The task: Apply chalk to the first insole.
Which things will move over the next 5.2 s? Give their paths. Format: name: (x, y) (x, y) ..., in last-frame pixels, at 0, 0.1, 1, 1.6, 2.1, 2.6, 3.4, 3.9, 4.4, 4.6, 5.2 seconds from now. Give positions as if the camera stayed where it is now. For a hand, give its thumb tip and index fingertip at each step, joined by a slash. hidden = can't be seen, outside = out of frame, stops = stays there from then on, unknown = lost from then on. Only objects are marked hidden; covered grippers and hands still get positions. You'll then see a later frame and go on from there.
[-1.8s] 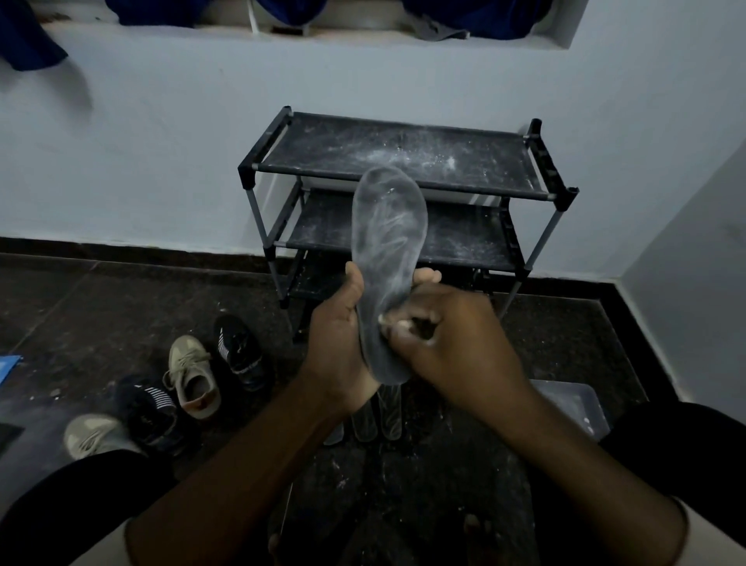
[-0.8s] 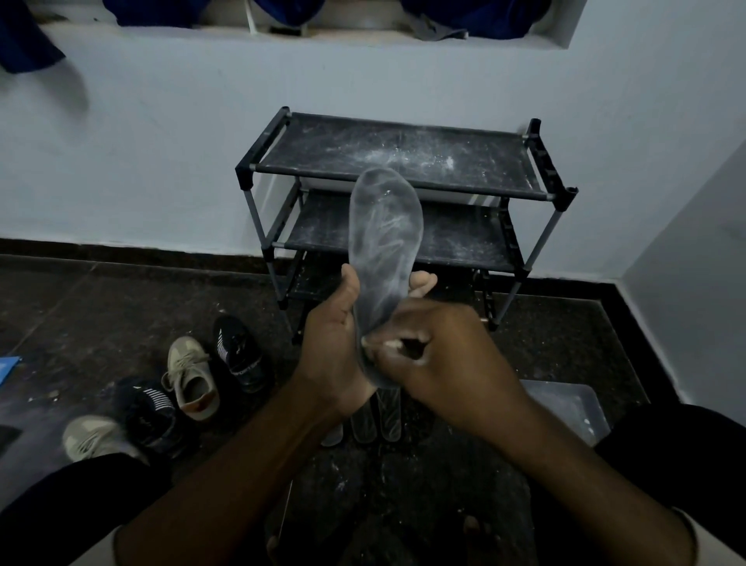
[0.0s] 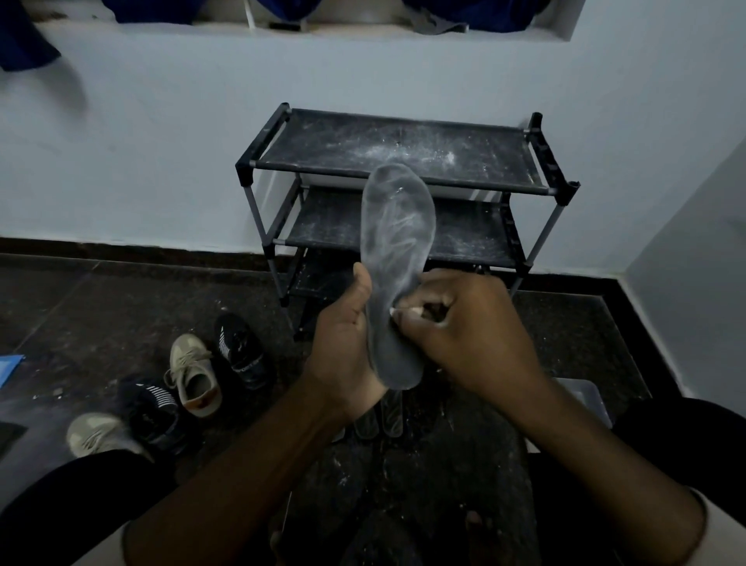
dark grey chalky insole: (394, 275) (391, 274) (400, 278) (393, 283) (372, 278) (354, 282) (380, 287) (381, 290) (387, 293) (384, 290) (381, 297)
small piece of white chalk: (399, 312) (382, 325) (383, 333) (379, 349) (379, 369) (387, 361) (395, 308) (389, 333) (392, 312) (398, 321) (376, 349)
left hand: (360, 269)/(417, 275) (356, 270)/(417, 279) (365, 272)/(425, 286) (361, 271)/(424, 289) (343, 260)/(406, 272) (335, 245)/(393, 254) (368, 266)/(430, 278) (371, 264)/(427, 279) (376, 268)/(428, 284) (370, 265)/(424, 279) (367, 269)/(418, 276)
right hand: (401, 311)/(396, 318) (383, 331)/(382, 340) (382, 337)/(375, 338) (380, 355)/(374, 360) (382, 373)/(371, 372) (387, 354)/(381, 351) (403, 310)/(402, 314) (396, 337)/(395, 342) (401, 319)/(402, 328) (406, 323)/(401, 328) (381, 351)/(371, 353)

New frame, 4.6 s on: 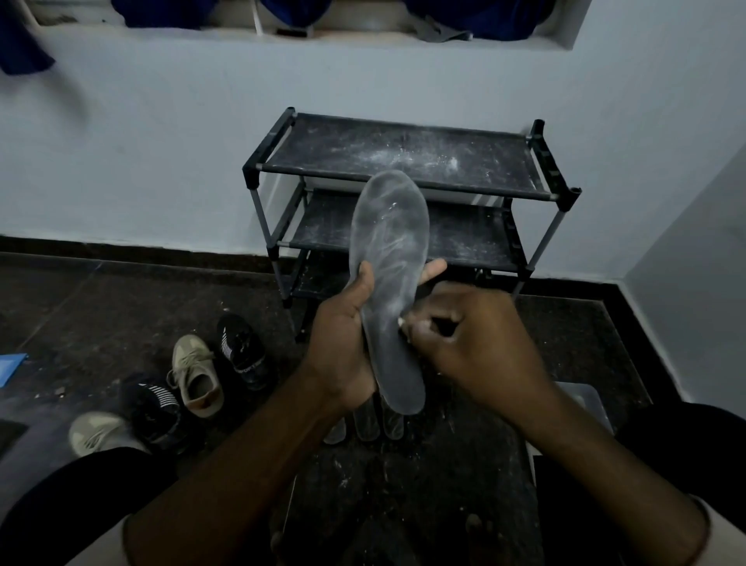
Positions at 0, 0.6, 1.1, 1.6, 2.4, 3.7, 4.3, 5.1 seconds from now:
dark grey chalky insole: (389, 292) (385, 299) (396, 297) (389, 299) (381, 302) stops
small piece of white chalk: (403, 322) (381, 350) (394, 315) (375, 347) (374, 384) (373, 339) (379, 324) (382, 340)
left hand: (376, 268)/(428, 282) (372, 271)/(422, 278) (383, 278)/(438, 287) (371, 270)/(423, 277) (360, 268)/(408, 268) (354, 262)/(402, 262) (365, 265)/(417, 269) (359, 257)/(411, 258)
right hand: (411, 324)/(406, 330) (386, 352)/(377, 354) (397, 317)/(389, 324) (377, 347)/(369, 350) (370, 386)/(360, 384) (370, 344)/(363, 331) (374, 323)/(365, 328) (379, 340)/(372, 341)

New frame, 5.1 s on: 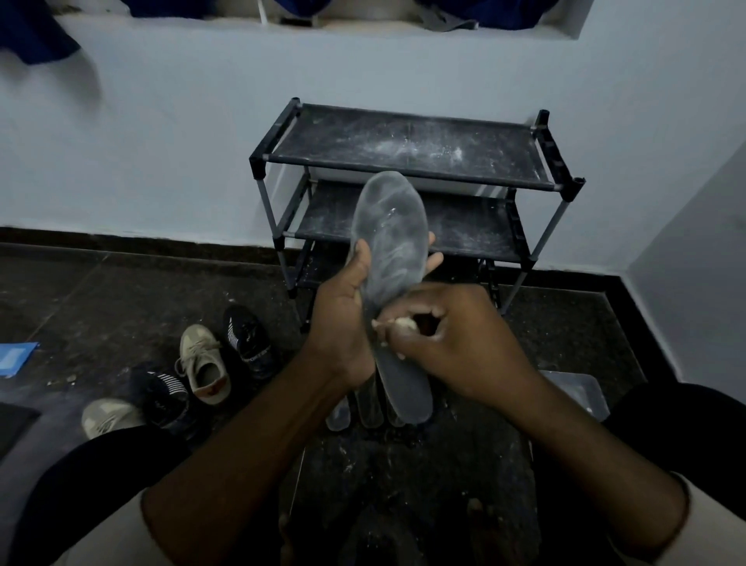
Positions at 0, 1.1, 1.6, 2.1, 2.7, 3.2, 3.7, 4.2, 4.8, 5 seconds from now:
dark grey chalky insole: (387, 294) (390, 296) (388, 302) (389, 298) (397, 303) (392, 300) (396, 307) (396, 307) (383, 298) (385, 301)
small piece of white chalk: (389, 323) (391, 321) (401, 306) (402, 324) (416, 299) (405, 311) (410, 295) (413, 291) (398, 324) (414, 298)
left hand: (366, 244)/(417, 245) (370, 251)/(417, 253) (369, 253)/(413, 254) (367, 248)/(411, 250) (377, 253)/(418, 256) (369, 253)/(407, 256) (376, 258)/(425, 267) (378, 258)/(419, 263) (357, 248)/(396, 245) (365, 252)/(408, 256)
right hand: (386, 324)/(379, 324) (392, 325)/(385, 328) (406, 310)/(402, 310) (406, 327)/(402, 329) (419, 302)/(415, 302) (410, 319)/(408, 319) (416, 298)/(415, 301) (419, 292)/(419, 303) (402, 332)/(402, 333) (418, 303)/(417, 307)

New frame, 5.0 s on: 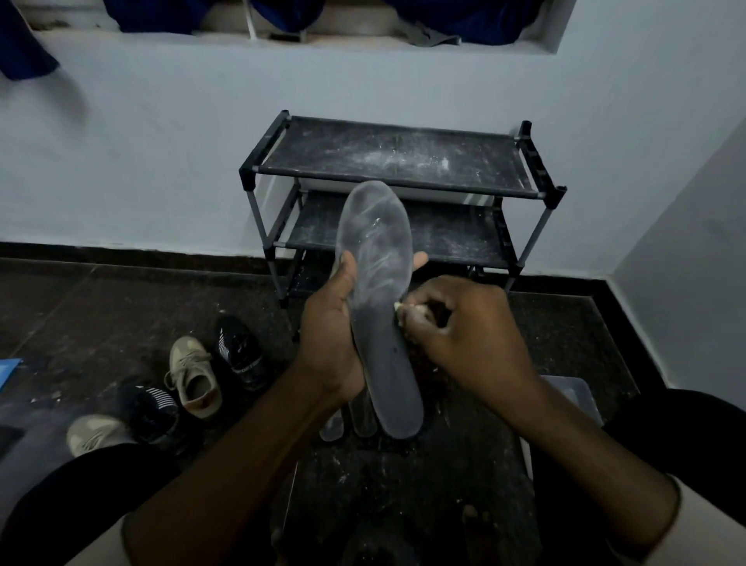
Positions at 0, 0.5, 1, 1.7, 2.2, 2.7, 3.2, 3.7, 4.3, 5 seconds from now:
dark grey chalky insole: (375, 309) (381, 316) (384, 316) (383, 320) (384, 322) (394, 326) (386, 328) (388, 333) (384, 334) (384, 352)
small piece of white chalk: (403, 306) (394, 307) (397, 303) (401, 302) (388, 299) (407, 296) (385, 319) (383, 306) (380, 305) (365, 330)
left hand: (354, 261)/(397, 264) (362, 264)/(400, 269) (362, 264)/(401, 267) (360, 268)/(400, 269) (366, 268)/(408, 269) (370, 271)/(413, 273) (365, 268)/(409, 271) (373, 270)/(416, 276) (370, 271)/(416, 277) (367, 271)/(418, 282)
right hand: (407, 310)/(406, 314) (398, 313)/(399, 319) (407, 310)/(395, 299) (401, 303)/(400, 300) (392, 300)/(393, 308) (410, 290)/(411, 300) (384, 316)/(384, 322) (384, 307)/(381, 313) (383, 305)/(380, 316) (371, 329)/(372, 338)

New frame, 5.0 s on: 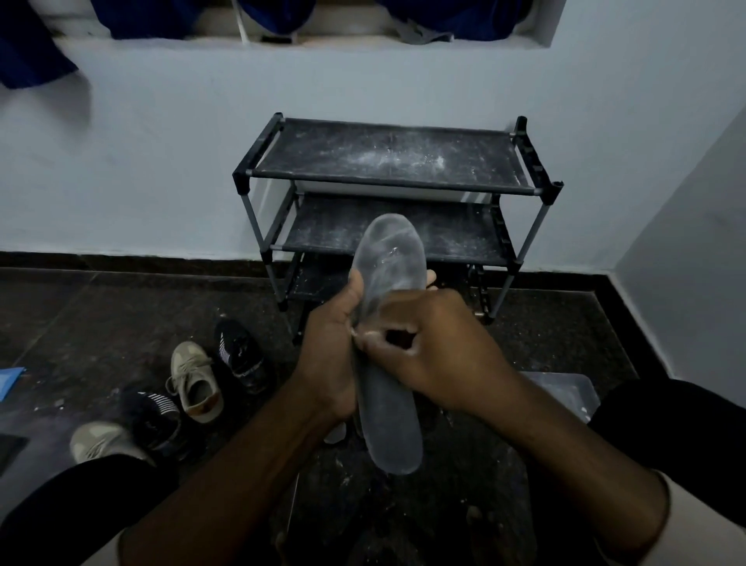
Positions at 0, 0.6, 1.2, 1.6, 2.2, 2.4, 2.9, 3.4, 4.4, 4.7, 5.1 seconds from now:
dark grey chalky insole: (379, 355) (378, 354) (388, 353) (391, 351) (413, 356) (416, 357) (411, 355) (408, 360) (405, 340) (412, 343) (411, 348)
small piece of white chalk: (358, 334) (360, 325) (369, 309) (389, 295) (381, 319) (390, 296) (383, 312) (381, 307) (398, 293) (388, 286) (384, 294)
left hand: (359, 273)/(412, 283) (340, 267)/(407, 279) (358, 274)/(412, 286) (404, 330)/(422, 303) (414, 370)/(432, 321) (418, 368)/(435, 305) (413, 366)/(426, 300) (411, 365)/(425, 298) (415, 343)/(421, 296) (421, 350)/(430, 305) (431, 353)/(426, 303)
right hand: (363, 332)/(365, 342) (362, 324)/(364, 334) (371, 306)/(376, 320) (389, 299)/(383, 293) (386, 320)/(378, 314) (391, 301)/(385, 297) (386, 315)/(381, 310) (387, 307)/(377, 300) (395, 298)/(389, 300) (390, 285)/(382, 285) (394, 294)/(382, 301)

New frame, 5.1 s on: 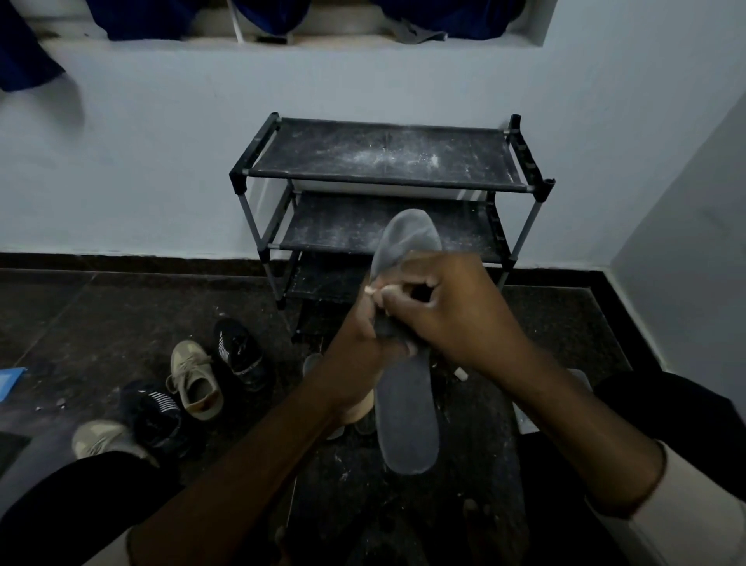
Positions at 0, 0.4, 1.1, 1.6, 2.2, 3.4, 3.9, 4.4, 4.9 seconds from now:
dark grey chalky insole: (403, 342) (401, 345) (400, 343) (391, 336) (390, 335) (388, 338) (398, 339) (396, 339) (389, 344)
small piece of white chalk: (377, 289) (377, 300) (382, 283) (380, 292) (386, 301) (375, 292) (388, 271) (386, 292) (398, 302)
left hand: (423, 347)/(418, 299) (425, 343)/(419, 311) (404, 346)/(407, 284) (410, 327)/(402, 277) (403, 338)/(409, 305) (403, 343)/(412, 307) (407, 341)/(414, 292) (401, 344)/(413, 305) (401, 327)/(402, 293)
right hand: (386, 289)/(374, 297) (383, 300)/(368, 316) (390, 278)/(382, 298) (386, 290)/(377, 298) (387, 304)/(382, 300) (376, 292)/(372, 306) (391, 268)/(382, 279) (387, 292)/(380, 299) (403, 304)/(389, 297)

